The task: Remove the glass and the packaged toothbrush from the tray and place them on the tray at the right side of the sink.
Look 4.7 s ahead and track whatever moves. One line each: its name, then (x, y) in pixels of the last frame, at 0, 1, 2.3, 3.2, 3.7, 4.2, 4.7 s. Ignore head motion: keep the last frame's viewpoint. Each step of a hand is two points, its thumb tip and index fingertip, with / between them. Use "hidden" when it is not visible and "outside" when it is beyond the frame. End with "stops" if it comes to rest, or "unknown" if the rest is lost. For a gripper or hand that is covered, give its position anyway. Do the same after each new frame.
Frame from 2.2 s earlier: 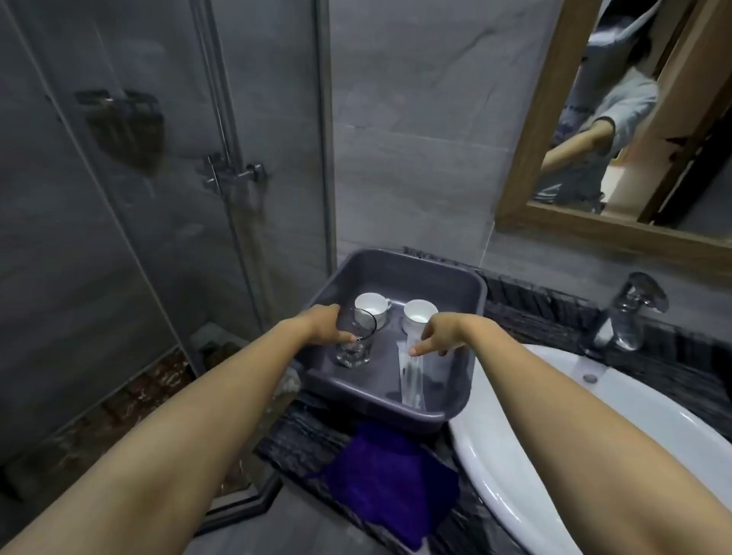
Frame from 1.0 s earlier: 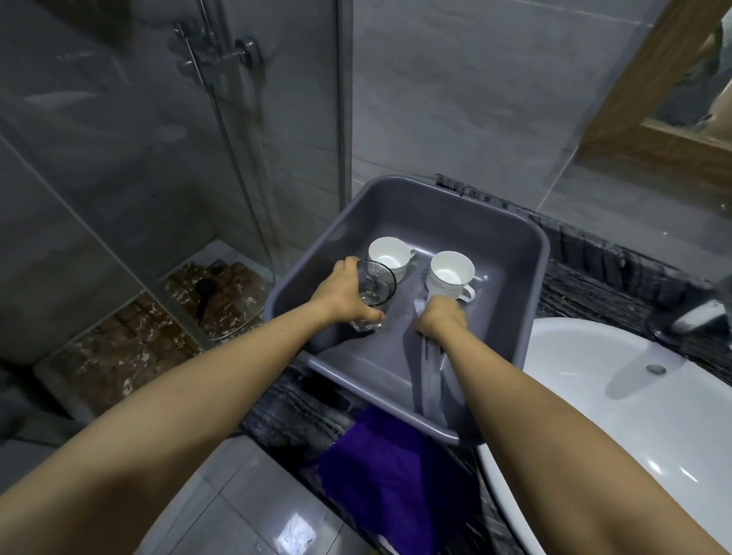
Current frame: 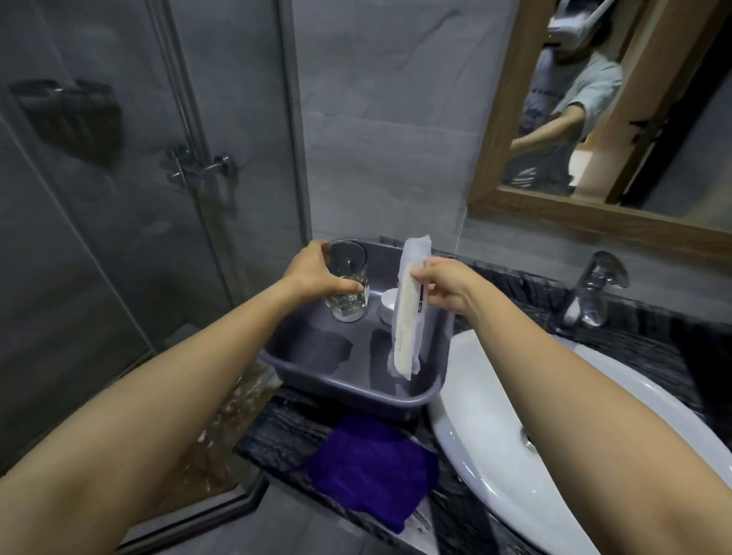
clear drinking glass: (345, 280) outside outside outside outside outside outside
packaged toothbrush: (419, 304) outside outside outside outside outside outside
left hand: (364, 286)/(334, 248) outside outside outside outside outside outside
right hand: (412, 278)/(403, 270) outside outside outside outside outside outside

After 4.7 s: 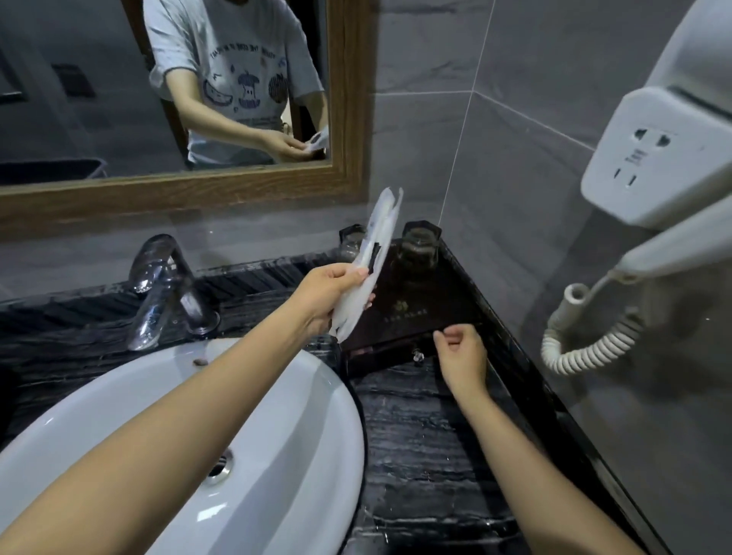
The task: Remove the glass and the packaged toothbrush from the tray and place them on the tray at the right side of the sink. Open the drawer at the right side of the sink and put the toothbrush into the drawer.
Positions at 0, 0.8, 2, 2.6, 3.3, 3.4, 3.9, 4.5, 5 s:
packaged toothbrush: (366, 266) (388, 319) (399, 341) (362, 325) (349, 321) (347, 321) (347, 317) (357, 318) (398, 342)
packaged white comb: hidden hidden (416, 340) (416, 341) (443, 393) (433, 385) (414, 383) (418, 385) (425, 390)
dark drawer with small knob: (412, 350) (429, 367) (442, 399) stops
left hand: (368, 271)/(373, 279) (402, 329)/(402, 333) (404, 336)/(414, 342) (371, 328)/(375, 327) (357, 334)/(360, 325) (355, 333)/(359, 325) (354, 331)/(358, 323) (365, 326)/(366, 324) (402, 347)/(415, 343)
right hand: (435, 333)/(443, 336) (429, 386)/(437, 388) (410, 358)/(419, 352) (422, 344)/(412, 342) (448, 391)/(448, 387) (437, 385)/(438, 381) (421, 387)/(421, 386) (429, 388)/(429, 386) (416, 303)/(405, 312)

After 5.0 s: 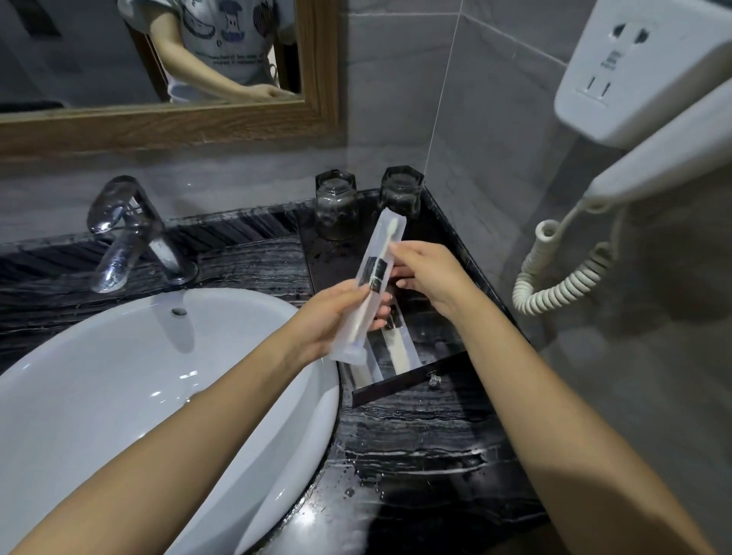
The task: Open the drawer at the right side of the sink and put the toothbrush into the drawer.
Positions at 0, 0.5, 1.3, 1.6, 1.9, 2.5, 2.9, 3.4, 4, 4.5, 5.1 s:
packaged toothbrush: (369, 286) (392, 301) (414, 295) (419, 301) (443, 317) (435, 317) (432, 307) (431, 303) (431, 303) (431, 303) hidden
dark drawer with small knob: (420, 346) (420, 346) (420, 346) (420, 346) (420, 346) (420, 346) (420, 346) (420, 346) (419, 342) (404, 312) (398, 293)
left hand: (372, 290)/(387, 287) (393, 315)/(402, 305) (407, 326)/(406, 314) (418, 327)/(414, 316) (364, 273)/(370, 269) (384, 307)/(373, 267) (384, 309)/(372, 269) (385, 305)/(372, 268) (366, 303)/(356, 266) (366, 299)/(357, 266) (371, 302)/(358, 267)
right hand: (389, 247)/(378, 256) (399, 266)/(392, 275) (411, 273)/(406, 273) (410, 288)/(410, 286) (431, 304)/(436, 303) (427, 317)/(432, 315) (423, 308)/(429, 306) (439, 317)/(444, 301) (425, 374)/(435, 373) (405, 335)/(413, 333) (391, 302)/(398, 301)

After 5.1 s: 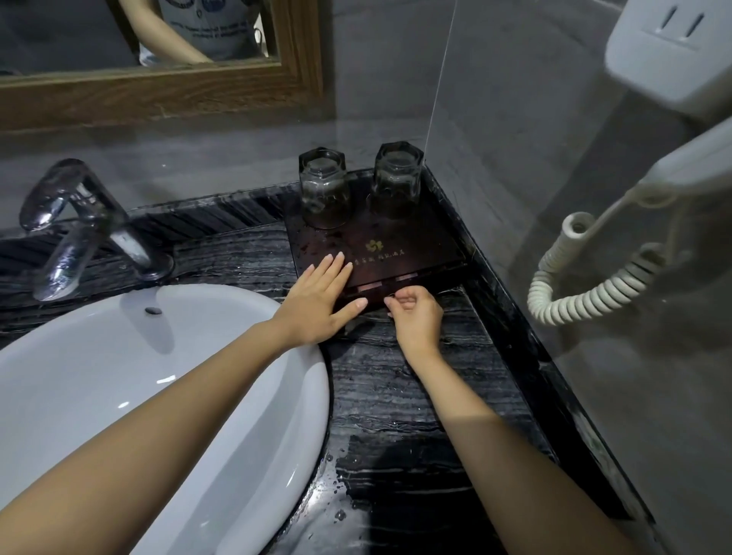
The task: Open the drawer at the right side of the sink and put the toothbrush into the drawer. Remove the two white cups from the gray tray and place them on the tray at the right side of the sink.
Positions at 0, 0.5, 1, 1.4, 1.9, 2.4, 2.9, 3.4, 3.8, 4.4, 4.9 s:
white cup with handle: hidden hidden hidden outside outside outside outside outside outside outside (1, 183)
left hand: (363, 303)/(349, 260) (366, 306)/(348, 261) (310, 328)/(297, 279) (164, 394)/(178, 382) outside outside outside outside outside outside outside
right hand: (387, 299)/(395, 297) (385, 291)/(392, 291) (355, 332)/(388, 307) (226, 391)/(243, 366) outside outside outside outside outside outside (37, 181)/(48, 183)

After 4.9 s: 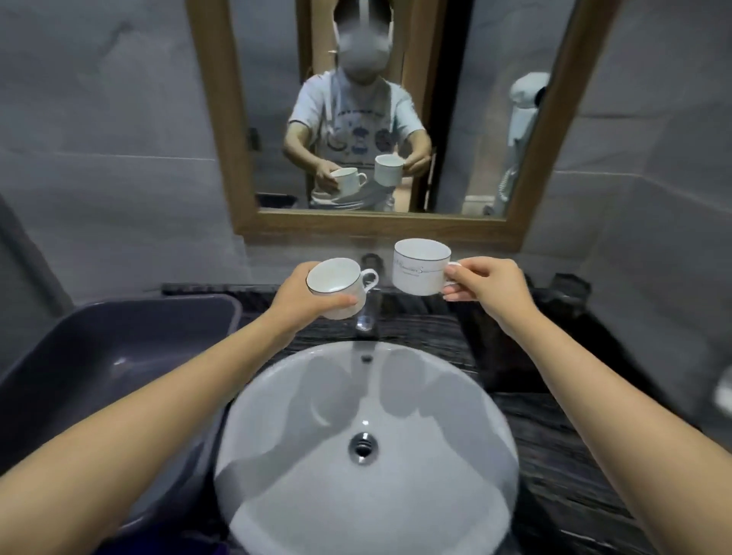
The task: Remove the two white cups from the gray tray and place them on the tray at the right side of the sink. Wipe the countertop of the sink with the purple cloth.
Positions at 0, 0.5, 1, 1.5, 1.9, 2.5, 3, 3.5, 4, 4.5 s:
white cup with handle: (337, 287) (499, 310) (510, 322) (517, 330) stops
white cup with handle: (421, 267) (560, 307) (575, 333) (570, 337) stops
left hand: (358, 300)/(343, 276) (525, 320)/(490, 289) (531, 334)/(502, 303) (536, 344)/(506, 314) (540, 346)/(511, 311) (531, 343)/(505, 309) (522, 342)/(484, 311) (447, 389)/(434, 381) (213, 441)/(215, 429) outside
right hand: (448, 269)/(444, 270) (592, 312)/(587, 315) (603, 338)/(598, 341) (604, 339)/(592, 339) (600, 338)/(588, 337) (601, 335)/(589, 335) (586, 350)/(609, 348) (492, 398)/(503, 395) (285, 448)/(280, 441) outside

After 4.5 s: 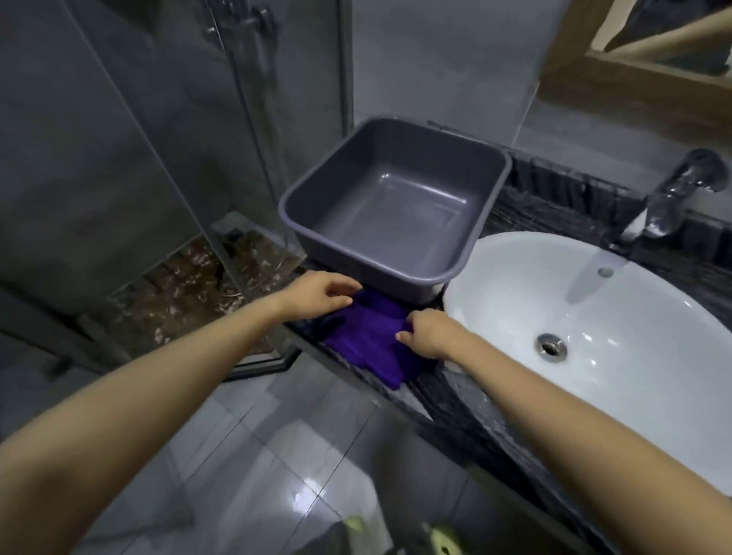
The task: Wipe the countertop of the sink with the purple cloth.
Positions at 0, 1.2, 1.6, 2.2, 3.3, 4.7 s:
purple cloth: (372, 335) (468, 361) (651, 403) outside outside outside
left hand: (347, 305)/(357, 291) (445, 343)/(446, 327) (645, 376)/(639, 359) outside outside outside
right hand: (396, 332)/(414, 330) (496, 353)/(491, 342) (729, 425)/(710, 409) outside outside outside

